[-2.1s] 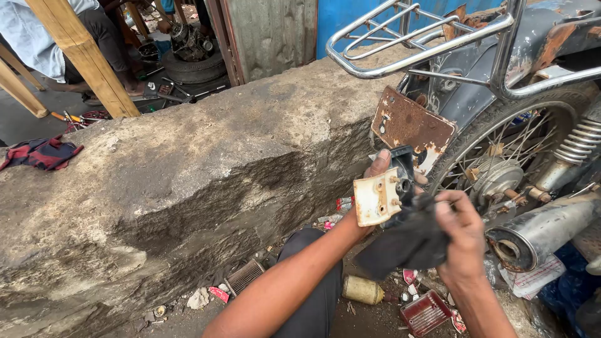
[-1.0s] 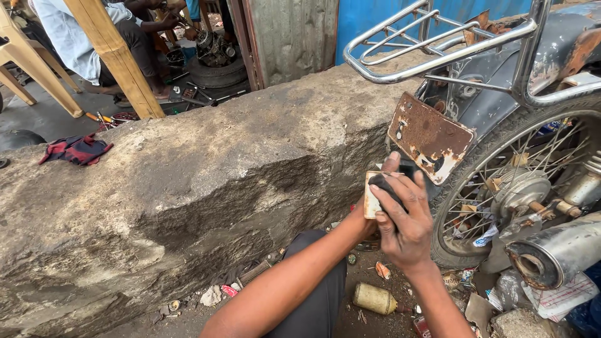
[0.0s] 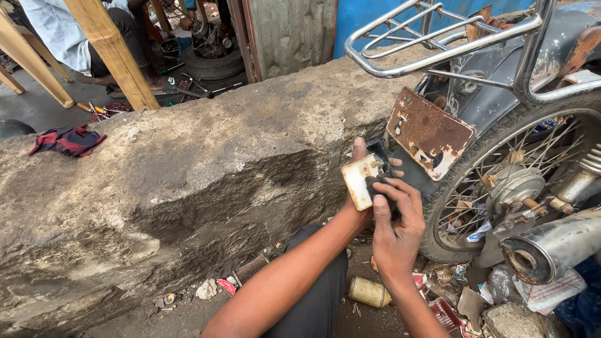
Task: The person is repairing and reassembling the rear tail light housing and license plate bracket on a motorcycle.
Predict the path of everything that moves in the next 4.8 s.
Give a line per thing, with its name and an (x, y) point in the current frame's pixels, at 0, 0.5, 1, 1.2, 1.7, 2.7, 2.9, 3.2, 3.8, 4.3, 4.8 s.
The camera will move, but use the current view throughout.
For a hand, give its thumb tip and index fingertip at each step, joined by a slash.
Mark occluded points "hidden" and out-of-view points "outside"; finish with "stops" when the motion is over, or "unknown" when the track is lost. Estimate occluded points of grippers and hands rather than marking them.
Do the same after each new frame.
black tail light housing with rusty white bracket: (369, 175) (389, 191) (392, 191) (388, 188) (387, 186) (392, 193) (381, 187) (381, 185) (370, 186) (389, 183) (388, 183)
black cloth rag: (383, 193) (410, 186) (412, 185) (413, 188) (411, 205) (418, 210) (404, 212) (439, 204) (441, 218) (449, 239) (426, 215)
left hand: (354, 142)/(389, 159) (389, 156)/(407, 170) (390, 155)/(404, 174) (382, 151)/(404, 164) (378, 150)/(393, 164) (391, 156)/(408, 173) (374, 150)/(415, 174) (366, 146)/(412, 154) (355, 162)/(406, 148) (361, 146)/(443, 153) (387, 160)/(434, 172)
right hand: (377, 197)/(377, 187) (400, 190)/(407, 178) (406, 187)/(409, 180) (400, 192)/(413, 175) (408, 186)/(411, 172) (422, 183)/(428, 174) (400, 191)/(405, 180) (448, 180)/(453, 167) (431, 202)/(438, 193) (446, 218)/(443, 209) (414, 215)/(427, 206)

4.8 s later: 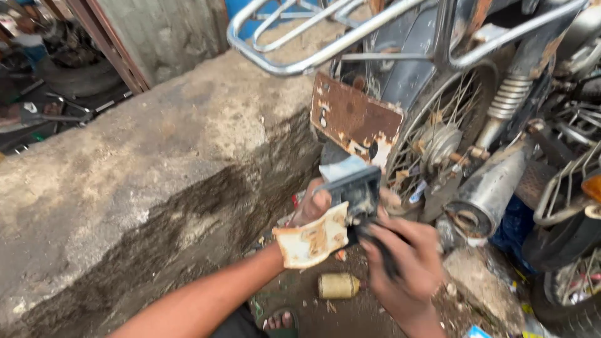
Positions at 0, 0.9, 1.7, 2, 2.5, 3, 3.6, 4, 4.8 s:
black tail light housing with rusty white bracket: (332, 214) (359, 215) (366, 215) (359, 211) (346, 203) (368, 224) (383, 241) (376, 240) (378, 231)
black cloth rag: (385, 250) (372, 287) (397, 263) (373, 260) (384, 302) outside stops
red tail light lens: (398, 309) (398, 309) (398, 309) (398, 309) (398, 309) (413, 287) (397, 302) (411, 297) (411, 297)
left hand: (324, 195)/(378, 181) (376, 191)/(386, 194) (379, 200)/(393, 191) (379, 193)/(386, 187) (354, 198)/(374, 183) (372, 208)/(396, 213) (396, 225)/(415, 237) (387, 228)/(409, 234) (387, 218)/(408, 224)
right hand: (369, 239)/(382, 229) (367, 238)/(372, 233) (394, 230)/(413, 224) (382, 235)/(382, 213) (362, 263)/(375, 266) (393, 302)/(391, 298) (399, 285)/(396, 283) (388, 284)/(385, 277) (403, 258)/(400, 249)

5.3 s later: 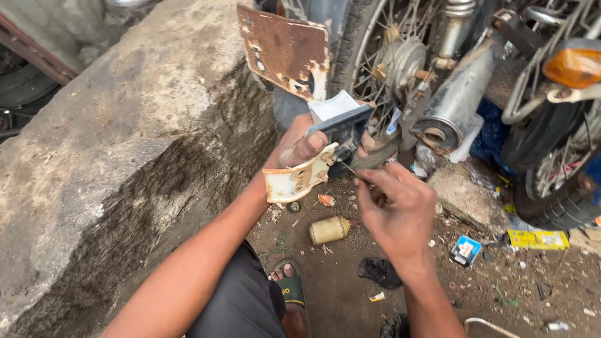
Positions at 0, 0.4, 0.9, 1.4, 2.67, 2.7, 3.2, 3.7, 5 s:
black tail light housing with rusty white bracket: (319, 150) (320, 148) (313, 150) (311, 146) (321, 156) (322, 156) (326, 158) (325, 158) (334, 167)
thin metal pick: (349, 169) (362, 168) (358, 171) (354, 175) (335, 193) (334, 192) (335, 186) (338, 184) (389, 209)
left hand: (316, 141)/(356, 135) (308, 122)/(338, 110) (304, 126)/(356, 105) (290, 120)/(364, 97) (303, 113)/(377, 123) (304, 113)/(376, 123) (310, 115)/(379, 125) (314, 120)/(380, 124) (310, 163)/(396, 127)
right hand: (360, 179)/(360, 167) (367, 174)/(363, 166) (347, 180)/(346, 176) (358, 180)/(357, 174) (348, 198)/(342, 190) (350, 198)/(343, 191) (347, 195)/(342, 186) (347, 196)/(340, 187) (415, 217)/(406, 204)

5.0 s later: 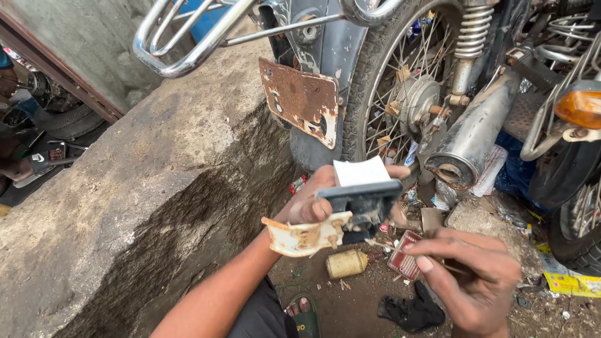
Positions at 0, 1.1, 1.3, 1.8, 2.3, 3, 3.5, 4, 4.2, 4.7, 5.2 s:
black tail light housing with rusty white bracket: (340, 211) (329, 196) (333, 191) (343, 199) (335, 195) (349, 216) (334, 189) (327, 191) stops
thin metal pick: (399, 250) (360, 235) (393, 200) (375, 193) (374, 194) (387, 212) (393, 207) (376, 196) (379, 198) (366, 203) (383, 192)
left hand: (315, 212)/(399, 172) (319, 157)/(375, 160) (316, 143)/(371, 155) (337, 158)/(368, 175) (330, 154)/(345, 176) (367, 175)/(360, 156) (346, 166)/(367, 179) (332, 183)/(359, 179) (340, 182)/(355, 176) (351, 162)/(373, 171) (357, 175)/(375, 174)
right hand: (425, 258)/(415, 245) (381, 244)/(368, 236) (407, 213)/(403, 196) (386, 192)/(386, 196) (386, 189)/(384, 188) (401, 218)/(398, 214) (411, 214)/(407, 209) (387, 203)/(386, 194) (389, 201)/(388, 185) (373, 208)/(369, 205) (395, 194)/(394, 190)

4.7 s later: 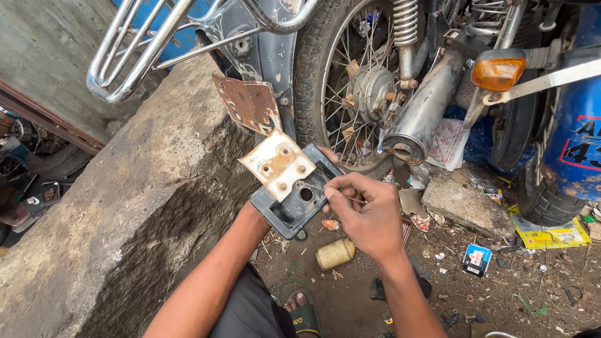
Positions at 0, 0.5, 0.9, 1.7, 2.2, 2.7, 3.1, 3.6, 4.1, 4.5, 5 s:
black tail light housing with rusty white bracket: (290, 182) (293, 185) (297, 189) (300, 207) (298, 233) (298, 243) (297, 240) (282, 229) (290, 243) (299, 205) (309, 199)
thin metal pick: (321, 189) (336, 177) (335, 178) (420, 176) (430, 163) (407, 175) (379, 186) hidden hidden hidden hidden
left hand: (308, 155)/(330, 160) (317, 166)/(334, 162) (320, 172)/(336, 165) (325, 178)/(349, 176) (316, 186)/(355, 203) (316, 220)/(355, 210) (327, 219)/(356, 208) (294, 194)/(342, 180) (320, 223)/(352, 189) (322, 210)/(324, 158) (316, 172)/(320, 155)
right hand: (328, 192)/(325, 190) (347, 177)/(346, 174) (343, 182)/(341, 178) (446, 185)/(439, 183) (451, 176)/(446, 175) (425, 184)/(420, 184) (397, 193)/(396, 188) (350, 243)/(346, 219) (404, 199)/(410, 195) (313, 229)/(316, 206) (316, 219)/(317, 203)

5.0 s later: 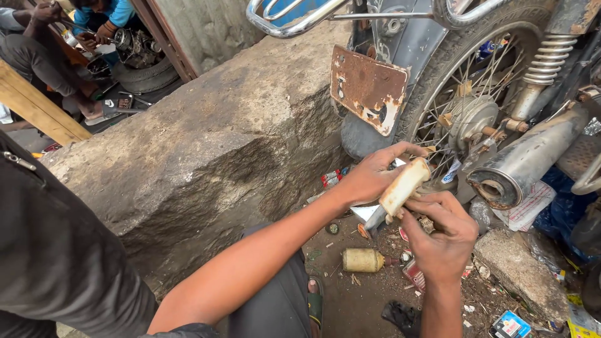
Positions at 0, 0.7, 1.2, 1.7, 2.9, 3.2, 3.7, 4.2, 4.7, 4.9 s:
black tail light housing with rusty white bracket: (398, 192) (403, 191) (420, 182) (529, 212) (510, 219) (500, 244) (430, 203) (434, 198) (433, 206) (429, 209)
left hand: (417, 169)/(424, 154) (424, 179)/(426, 152) (409, 156)/(403, 155) (393, 151)/(392, 156) (463, 180)/(465, 151) (441, 198)/(497, 164) (418, 151)/(426, 144) (429, 164)/(428, 151) (437, 177)/(435, 161) (446, 190)/(447, 170)
right hand: (401, 214)/(410, 200) (445, 208)/(428, 202) (407, 203)/(431, 181) (536, 223)/(539, 203) (523, 238)/(530, 241) (517, 251)/(540, 249) (461, 230)/(463, 214) (411, 216)/(468, 187) (409, 224)/(443, 205) (423, 233)/(449, 211)

